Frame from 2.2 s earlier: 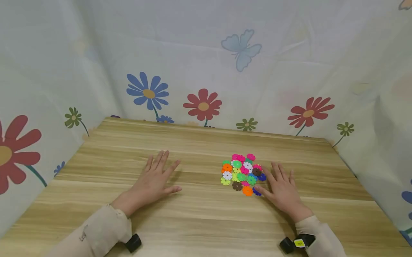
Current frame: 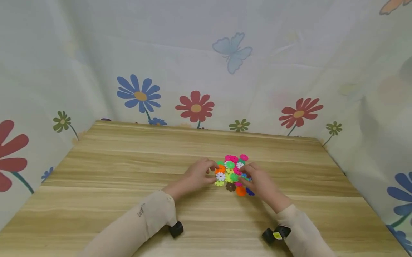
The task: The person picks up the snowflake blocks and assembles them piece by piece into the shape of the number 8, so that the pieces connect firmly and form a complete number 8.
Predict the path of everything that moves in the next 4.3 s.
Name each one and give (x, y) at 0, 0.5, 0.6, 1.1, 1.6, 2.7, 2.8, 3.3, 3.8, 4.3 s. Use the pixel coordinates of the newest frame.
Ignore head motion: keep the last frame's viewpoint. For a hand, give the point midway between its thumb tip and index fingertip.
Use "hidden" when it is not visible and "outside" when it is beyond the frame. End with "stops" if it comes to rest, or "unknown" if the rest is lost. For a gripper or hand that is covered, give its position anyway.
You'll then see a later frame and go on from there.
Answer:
left hand: (214, 173) (217, 174) (216, 175) (217, 175) (216, 177) (217, 174) (217, 174) (218, 173) (221, 173) (223, 179)

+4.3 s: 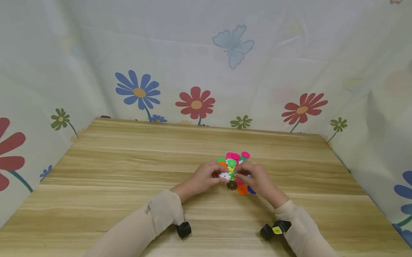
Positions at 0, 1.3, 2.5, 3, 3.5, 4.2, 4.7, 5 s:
white snowflake block: (225, 176) (220, 172) (208, 174) (201, 175) (200, 175) (201, 176) stops
green snowflake block: (232, 176) (228, 173) (215, 174) (210, 174) (209, 173) (210, 175) (212, 176) (214, 177)
yellow snowflake block: (230, 176) (230, 176) (230, 176) (229, 175) (229, 176) (227, 176) (221, 179) (220, 180)
left hand: (224, 176) (222, 173) (215, 175) (208, 175) (206, 174) (208, 175) (210, 177) (211, 177)
right hand: (229, 174) (228, 172) (227, 174) (227, 176) (229, 174) (224, 174) (219, 177) (218, 178)

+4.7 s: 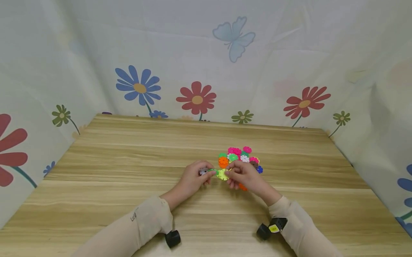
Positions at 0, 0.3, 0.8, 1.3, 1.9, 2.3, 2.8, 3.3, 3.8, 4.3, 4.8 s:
white snowflake block: (203, 171) (204, 172) (205, 172) (207, 178) (207, 183) (205, 178) stops
green snowflake block: (214, 171) (216, 172) (214, 176) (212, 179) (212, 177) (211, 174) (211, 176) stops
brown snowflake block: (233, 180) (233, 180) (233, 180) (233, 180) (233, 180) (233, 180) (233, 180) (233, 180) (232, 180) (228, 178) (225, 178)
right hand: (221, 172) (220, 173) (219, 173) (218, 173) (224, 169) (229, 172) (229, 180) (230, 179) (229, 178) (225, 177) (222, 178)

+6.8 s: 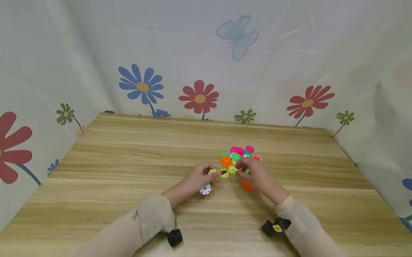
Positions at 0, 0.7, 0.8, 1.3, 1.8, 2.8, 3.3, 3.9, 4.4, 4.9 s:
white snowflake block: (205, 188) (205, 188) (204, 188) (204, 188) (204, 188) (205, 191) (206, 198) (203, 194) stops
yellow snowflake block: (213, 173) (213, 174) (213, 174) (212, 173) (212, 173) (214, 178) (214, 182) (211, 180) (208, 179) (206, 175)
brown snowflake block: (223, 172) (222, 172) (223, 172) (221, 171) (221, 172) (223, 175) (218, 173) (216, 174) (214, 174) (212, 172)
pink snowflake block: hidden (243, 175) (243, 175) (243, 175) (241, 174) (231, 176) (228, 175) (223, 171) (220, 169) (220, 168)
right hand: (232, 171) (238, 175) (238, 175) (239, 174) (237, 169) (226, 171) (224, 170) (230, 167) (242, 169) (244, 175)

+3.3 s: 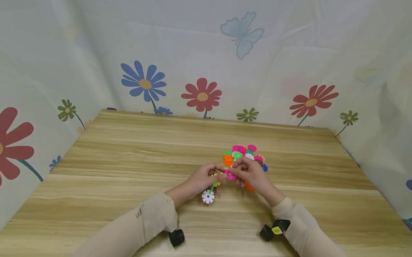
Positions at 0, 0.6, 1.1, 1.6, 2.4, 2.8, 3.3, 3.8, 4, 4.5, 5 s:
yellow snowflake block: (216, 181) (213, 179) (210, 177) (208, 174) (208, 172) (208, 173) (209, 174) (209, 174) (210, 175) (210, 177) (211, 183)
pink snowflake block: (230, 174) (225, 170) (223, 167) (222, 167) (222, 167) (222, 168) (222, 169) (221, 170) (221, 171) (221, 173) (221, 169)
green snowflake block: (252, 173) (252, 173) (252, 173) (252, 174) (248, 169) (233, 171) (230, 172) (228, 173) (228, 173) (228, 177) (229, 171)
left hand: (222, 173) (219, 166) (216, 164) (220, 166) (220, 167) (220, 168) (221, 169) (221, 169) (222, 170) (221, 173) (219, 166)
right hand: (226, 168) (233, 165) (244, 168) (246, 174) (243, 169) (231, 173) (228, 173) (226, 175) (226, 175) (223, 177) (226, 170)

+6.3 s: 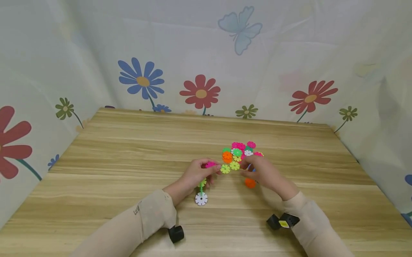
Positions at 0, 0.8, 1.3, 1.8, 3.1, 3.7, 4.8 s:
white snowflake block: (201, 198) (201, 199) (202, 201) (202, 203) (204, 204) (206, 206) (211, 211)
green snowflake block: (202, 190) (201, 190) (201, 192) (203, 193) (204, 195) (204, 196) (207, 203)
yellow snowflake block: (202, 183) (201, 183) (202, 184) (203, 186) (204, 187) (204, 189) (202, 195)
pink snowflake block: (210, 166) (207, 165) (209, 166) (210, 167) (212, 169) (210, 170) (207, 181)
orange snowflake block: (250, 183) (250, 182) (250, 183) (241, 174) (232, 172) (228, 172) (219, 170)
right hand: (236, 171) (244, 181) (244, 178) (237, 171) (228, 168) (224, 168) (227, 167)

